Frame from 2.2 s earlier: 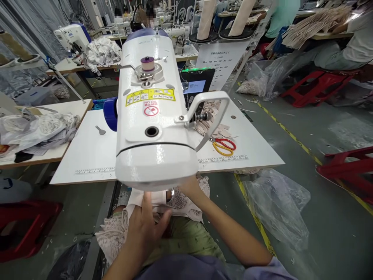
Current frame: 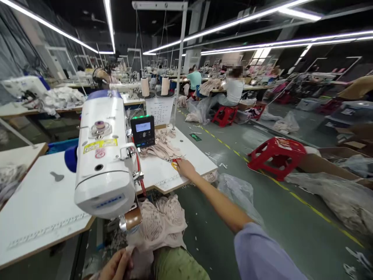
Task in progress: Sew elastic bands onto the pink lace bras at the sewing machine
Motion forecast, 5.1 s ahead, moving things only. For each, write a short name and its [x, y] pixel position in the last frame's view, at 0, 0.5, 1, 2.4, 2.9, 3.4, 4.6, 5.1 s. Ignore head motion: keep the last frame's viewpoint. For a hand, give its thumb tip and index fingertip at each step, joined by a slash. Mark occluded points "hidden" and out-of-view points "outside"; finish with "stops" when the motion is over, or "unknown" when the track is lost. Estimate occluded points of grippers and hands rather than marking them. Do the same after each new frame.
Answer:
pink lace bra: [157, 226] [151, 231] [149, 232] [140, 237] [163, 212] [156, 232] [145, 230] [147, 231]
red and yellow scissors: [175, 164] [184, 231] [158, 261] [166, 258] [174, 163] stops
left hand: [130, 250]/[131, 264] [129, 244]/[131, 255] [127, 247]/[132, 260] [121, 249]/[122, 265] unknown
right hand: [176, 164]/[176, 161] [185, 232]/[178, 219] [161, 269]/[153, 252] [165, 258]/[160, 246] [149, 240]/[147, 235] [159, 225]/[159, 232] unknown

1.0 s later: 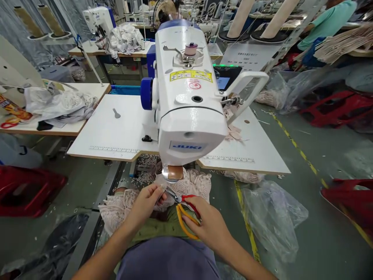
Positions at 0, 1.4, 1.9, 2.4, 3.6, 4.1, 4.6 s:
pink lace bra: [185, 187] [176, 186] [200, 178] [191, 189] [181, 184] [182, 185] [189, 183]
red and yellow scissors: [185, 210] [191, 211] [231, 140] stops
left hand: [164, 187]/[165, 197] [158, 186]/[156, 196] unknown
right hand: [186, 216]/[183, 202] [192, 211]/[188, 201] [180, 192]/[179, 187] [198, 186]/[193, 191] unknown

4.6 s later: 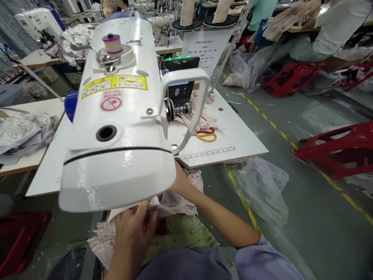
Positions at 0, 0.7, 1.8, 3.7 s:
pink lace bra: [174, 201] [171, 201] [185, 203] [188, 207]
left hand: [153, 211]/[149, 191] [154, 210]/[152, 189] [176, 238]/[154, 214] [134, 219]/[136, 204]

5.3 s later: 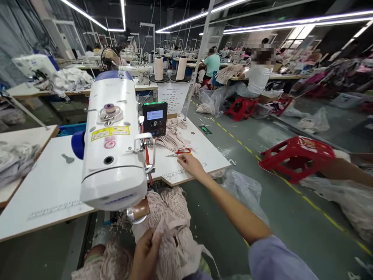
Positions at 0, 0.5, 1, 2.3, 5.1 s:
pink lace bra: [172, 229] [172, 225] [173, 220] [158, 233] [154, 240]
small pink elastic band: hidden hidden [187, 166] [144, 214] hidden
right hand: [178, 162]/[177, 164] [177, 135]/[179, 133] [178, 147]/[179, 157] [147, 195]/[150, 197] [143, 187]/[146, 192]

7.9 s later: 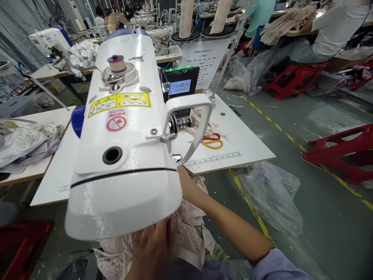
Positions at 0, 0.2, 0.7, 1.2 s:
pink lace bra: [185, 229] [184, 227] [172, 229] [174, 231]
left hand: [169, 216]/[167, 198] [160, 221]/[154, 202] [144, 205]/[145, 206] [146, 205]/[144, 214]

